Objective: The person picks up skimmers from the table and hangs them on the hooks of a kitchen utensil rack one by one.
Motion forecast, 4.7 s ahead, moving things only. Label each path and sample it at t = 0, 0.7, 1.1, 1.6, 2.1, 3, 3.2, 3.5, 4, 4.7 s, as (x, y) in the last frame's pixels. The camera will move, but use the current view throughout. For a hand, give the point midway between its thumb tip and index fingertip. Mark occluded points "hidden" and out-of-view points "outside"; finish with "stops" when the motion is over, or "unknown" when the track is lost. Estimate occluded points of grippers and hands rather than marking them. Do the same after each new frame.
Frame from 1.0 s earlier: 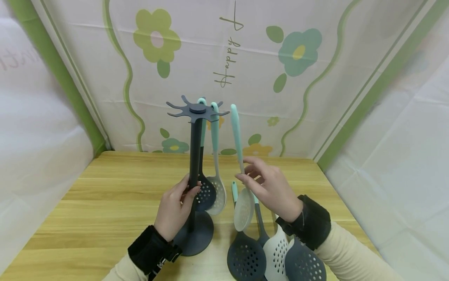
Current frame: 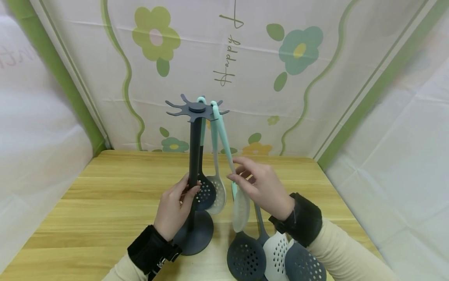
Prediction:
white skimmer with mint handle: (232, 167) (224, 168) (221, 169) (227, 163) stops
dark gray skimmer with mint handle: (297, 245) (297, 245) (297, 245) (297, 245) (297, 245) (297, 245) (297, 245) (297, 245) (297, 245) (308, 230)
left hand: (197, 183) (197, 183) (199, 185) (200, 167) (202, 167) (201, 172) stops
right hand: (230, 172) (221, 173) (220, 176) (226, 175) (236, 175) (261, 174) (264, 177) (268, 184) (277, 193) (284, 201)

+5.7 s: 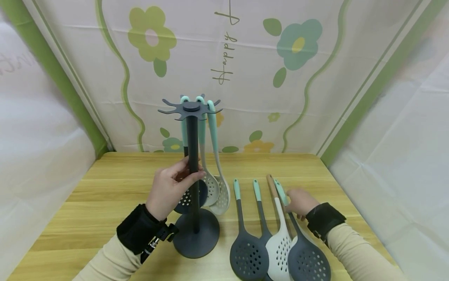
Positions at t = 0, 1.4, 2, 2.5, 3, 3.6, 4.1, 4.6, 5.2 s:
dark gray skimmer with mint handle: (297, 229) (296, 225) (296, 223) (294, 220) (291, 215) (286, 210) (284, 208) (280, 201) (276, 196)
right hand: (288, 209) (287, 202) (283, 197) (280, 192) (275, 188) (273, 183) (271, 181) (269, 178) (266, 172)

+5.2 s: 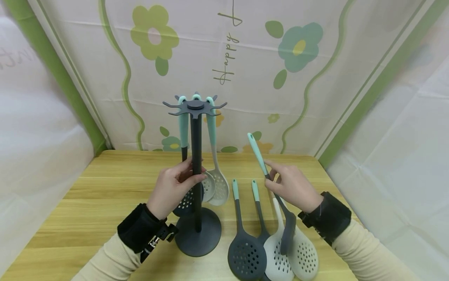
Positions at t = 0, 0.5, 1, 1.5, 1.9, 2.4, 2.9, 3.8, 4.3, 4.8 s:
dark gray skimmer with mint handle: (276, 194) (273, 191) (269, 186) (264, 182) (260, 181) (256, 178) (251, 171) (248, 166) (247, 166) (245, 167)
right hand: (265, 173) (263, 169) (260, 165) (256, 164) (252, 162) (250, 161) (244, 156) (243, 150) (241, 150) (239, 151)

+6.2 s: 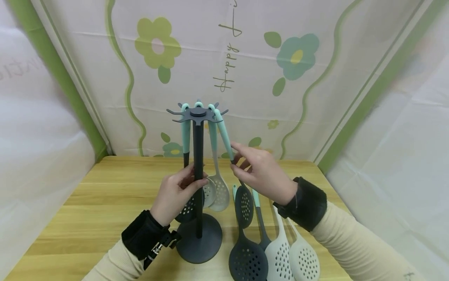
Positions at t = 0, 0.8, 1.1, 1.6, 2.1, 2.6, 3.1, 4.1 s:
dark gray skimmer with mint handle: (236, 169) (227, 166) (225, 167) stops
right hand: (230, 157) (222, 160) (221, 161) (219, 163) (233, 170) (251, 178) (257, 180) (270, 190)

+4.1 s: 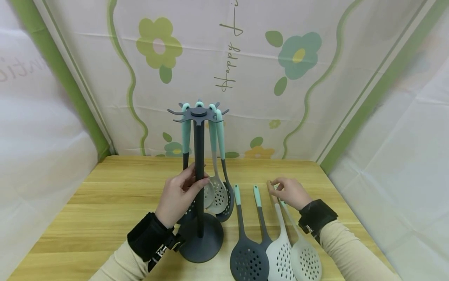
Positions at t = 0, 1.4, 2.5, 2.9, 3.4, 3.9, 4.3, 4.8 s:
white skimmer with mint handle: (298, 233) (298, 232) (298, 233) (297, 229) (293, 224) (290, 218) (288, 215) (288, 213)
right hand: (272, 190) (284, 205) (290, 221) (291, 218) (286, 210) (280, 205) (278, 201) (275, 198)

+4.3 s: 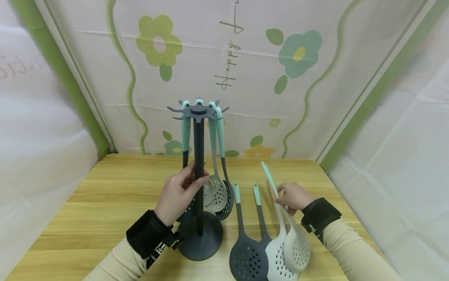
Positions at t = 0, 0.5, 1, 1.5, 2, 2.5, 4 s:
white skimmer with mint handle: (288, 214) (287, 211) (285, 205) (283, 201) (280, 198) (277, 196) (266, 183)
right hand: (278, 200) (275, 196) (274, 190) (273, 186) (270, 185) (267, 183) (261, 175)

